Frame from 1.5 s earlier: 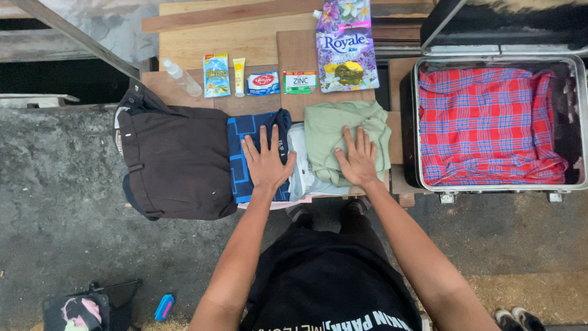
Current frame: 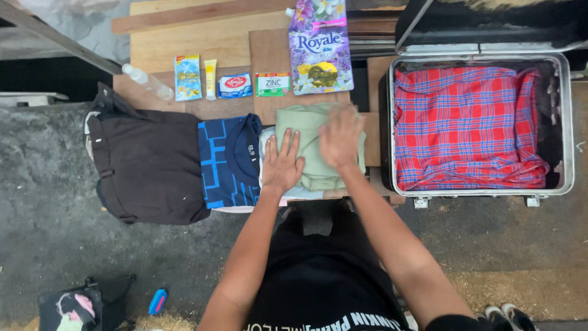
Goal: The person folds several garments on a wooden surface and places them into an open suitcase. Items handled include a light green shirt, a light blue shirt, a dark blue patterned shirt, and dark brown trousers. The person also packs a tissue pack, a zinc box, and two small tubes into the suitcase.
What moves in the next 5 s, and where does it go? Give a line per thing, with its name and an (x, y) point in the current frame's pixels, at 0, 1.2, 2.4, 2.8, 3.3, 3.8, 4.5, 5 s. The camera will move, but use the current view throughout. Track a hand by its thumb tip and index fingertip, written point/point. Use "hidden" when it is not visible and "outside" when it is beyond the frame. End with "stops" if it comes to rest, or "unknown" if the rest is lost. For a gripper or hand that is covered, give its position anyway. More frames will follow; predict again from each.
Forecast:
light green shirt: (318, 145) (322, 140) (231, 156) (228, 162) (257, 162) (256, 165) (268, 162) (267, 163)
left hand: (301, 157)/(296, 132) (320, 162)/(324, 143) (198, 170)/(216, 148) (218, 173)/(226, 157) (193, 182)/(193, 170) (231, 155)/(223, 135) (219, 145)/(211, 137) (186, 143)/(172, 140)
right hand: (323, 128)/(335, 108) (369, 164)/(366, 156) (290, 141)/(271, 131) (252, 154)/(251, 141) (344, 157)/(337, 147) (242, 163)/(236, 138) (313, 148)/(318, 134) (343, 154)/(356, 142)

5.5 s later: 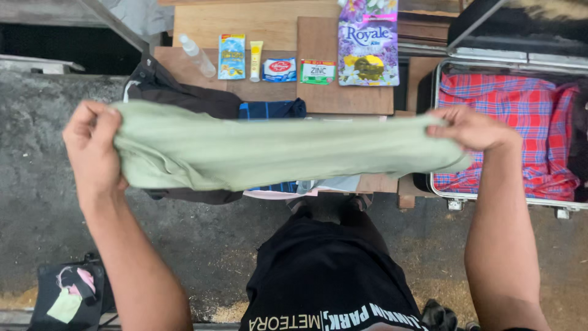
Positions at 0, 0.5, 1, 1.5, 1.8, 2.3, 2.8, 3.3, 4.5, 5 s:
light green shirt: (285, 150) (286, 136) (289, 136) (289, 138) (290, 140) (289, 140) (288, 137) (272, 141) (254, 137) (255, 139)
left hand: (120, 116)/(121, 121) (193, 127)/(179, 119) (249, 133)/(236, 110) (248, 133)/(234, 110) (252, 135)/(235, 113) (362, 151)/(356, 128) (369, 149)/(351, 123) (278, 130)/(300, 123) (281, 149)/(270, 114) (276, 148)/(270, 115)
right hand: (424, 132)/(415, 128) (362, 120)/(372, 104) (339, 131)/(345, 108) (298, 146)/(304, 121) (363, 141)/(381, 114) (380, 131)/(383, 121) (386, 113)/(394, 109) (352, 121)/(344, 111) (294, 134)/(309, 109) (305, 134)/(332, 127)

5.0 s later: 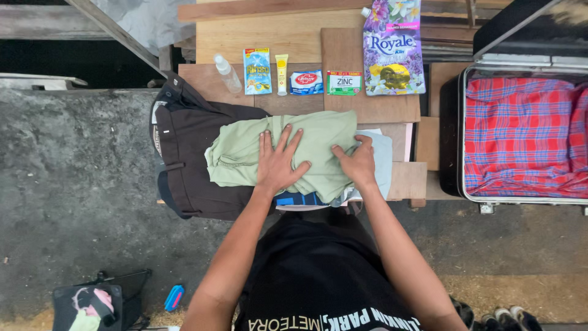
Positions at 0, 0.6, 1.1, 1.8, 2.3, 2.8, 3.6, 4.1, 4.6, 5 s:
light green shirt: (285, 154) (289, 154) (244, 152) (247, 156) (262, 150) (360, 179) (468, 212) (496, 207) (538, 168) (539, 150)
left hand: (309, 163)/(301, 130) (301, 157)/(292, 129) (229, 150)/(227, 132) (250, 159)/(237, 130) (246, 155)/(221, 124) (305, 156)/(345, 144) (443, 214)/(451, 200) (495, 217)/(485, 193) (525, 174)/(513, 138) (511, 157)/(495, 129)
right hand: (335, 146)/(360, 137) (342, 146)/(349, 135) (246, 167)/(240, 147) (259, 153)/(286, 141) (272, 147)/(281, 120) (376, 220)/(363, 202) (530, 215)/(472, 202) (495, 224)/(498, 195) (531, 184)/(542, 158) (543, 160)/(561, 137)

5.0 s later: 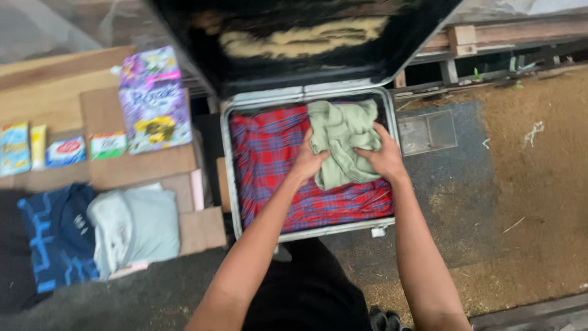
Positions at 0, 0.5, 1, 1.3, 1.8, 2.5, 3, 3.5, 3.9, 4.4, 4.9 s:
light green shirt: (345, 143) (342, 135) (352, 127) (354, 115) stops
light blue and white shirt: (135, 228) (135, 228) (135, 228) (135, 228) (135, 228) (145, 213) (163, 211) (171, 200) (170, 212) (118, 220) (102, 228)
left hand: (330, 153)/(315, 126) (327, 144)/(313, 128) (332, 140)/(333, 116) (327, 150)/(325, 126) (179, 190)/(177, 183) (137, 235)/(136, 220) (145, 227)/(125, 217) (153, 203)/(135, 203) (135, 231)/(129, 211) (35, 260)/(14, 233) (33, 246)/(24, 225)
right hand: (356, 152)/(368, 125) (354, 146)/(375, 120) (347, 146)/(354, 123) (359, 138)/(364, 125) (242, 179)/(240, 175) (157, 258)/(149, 224) (224, 206)/(213, 197) (211, 196)/(203, 188) (217, 201)/(198, 188) (194, 206)/(186, 188) (181, 222)/(165, 210)

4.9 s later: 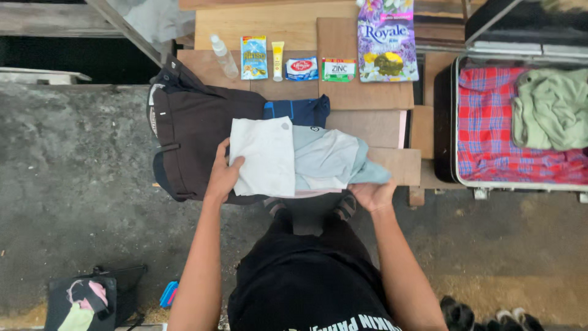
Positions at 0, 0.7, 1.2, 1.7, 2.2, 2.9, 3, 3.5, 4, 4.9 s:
light blue and white shirt: (299, 158) (278, 160) (273, 157) (273, 157) (273, 157) (273, 157) (273, 157) (276, 159) (267, 156) (240, 153)
left hand: (244, 157)/(234, 137) (213, 159)/(199, 141) (240, 154)/(231, 132) (239, 152)/(224, 127) (257, 155)/(252, 128) (258, 155)/(252, 129) (258, 155)/(252, 129) (258, 155)/(253, 130) (313, 163)/(306, 147) (225, 154)/(227, 136)
right hand: (381, 167)/(358, 154) (374, 186)/(370, 173) (270, 162)/(270, 137) (271, 158)/(270, 136) (308, 154)/(314, 130) (296, 145)/(312, 121) (272, 153)/(277, 127) (337, 160)/(352, 153) (317, 156)/(329, 145) (253, 163)/(249, 138)

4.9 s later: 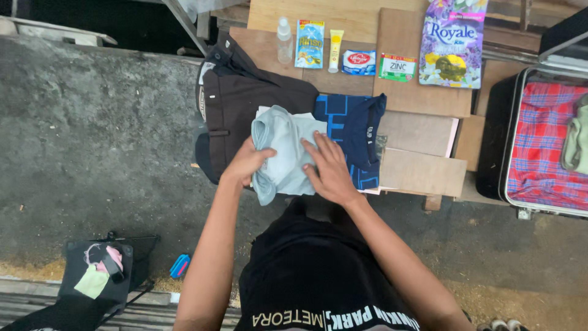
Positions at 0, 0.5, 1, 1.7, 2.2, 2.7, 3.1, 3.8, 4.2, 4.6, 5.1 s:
light blue and white shirt: (287, 152) (283, 156) (286, 154) (334, 159) (469, 166) (496, 204) (499, 213) (529, 167) (498, 131) (487, 135) (487, 136)
left hand: (276, 153)/(276, 132) (285, 158)/(282, 133) (282, 157)/(280, 133) (298, 142)/(286, 121) (419, 188)/(427, 193) (498, 210)/(487, 186) (514, 218)/(505, 201) (513, 172)/(511, 137) (500, 139)/(498, 108) (493, 150)/(501, 124) (483, 153)/(494, 126)
right hand: (306, 166)/(305, 140) (297, 158)/(292, 135) (295, 155)/(310, 147) (351, 161)/(346, 147) (514, 200)/(493, 170) outside/(536, 209) (540, 228)/(537, 207) (565, 180)/(575, 163) (520, 142)/(525, 131) (520, 140)/(530, 128) (510, 148)/(520, 127)

